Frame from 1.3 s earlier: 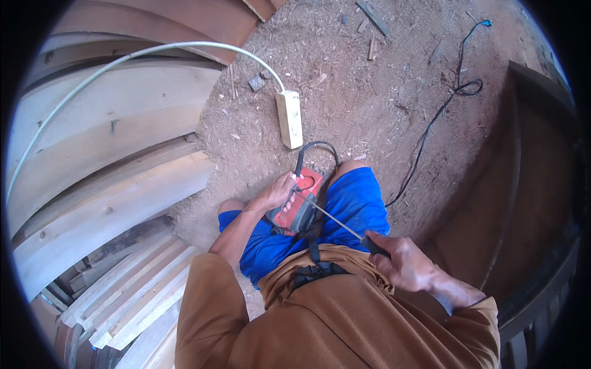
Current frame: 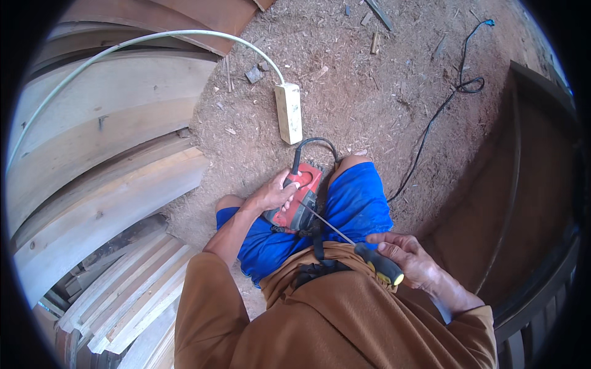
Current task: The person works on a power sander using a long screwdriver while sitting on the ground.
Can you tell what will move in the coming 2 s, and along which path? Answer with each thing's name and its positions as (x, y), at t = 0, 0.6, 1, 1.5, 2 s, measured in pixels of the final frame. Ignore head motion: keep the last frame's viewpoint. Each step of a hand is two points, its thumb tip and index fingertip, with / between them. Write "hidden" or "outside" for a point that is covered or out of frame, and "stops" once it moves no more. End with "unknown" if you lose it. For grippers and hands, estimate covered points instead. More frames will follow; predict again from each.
long screwdriver with black and yellow handle: (352, 243) (357, 171) (348, 149) (364, 154) (381, 208)
left hand: (299, 183)/(299, 178) (300, 193)/(299, 178) (305, 188)/(301, 172) (289, 207)/(270, 180) (283, 186)/(277, 168)
right hand: (378, 245)/(368, 237) (388, 185)/(393, 157) (376, 148)/(375, 129) (388, 144)/(387, 138) (391, 240)/(389, 222)

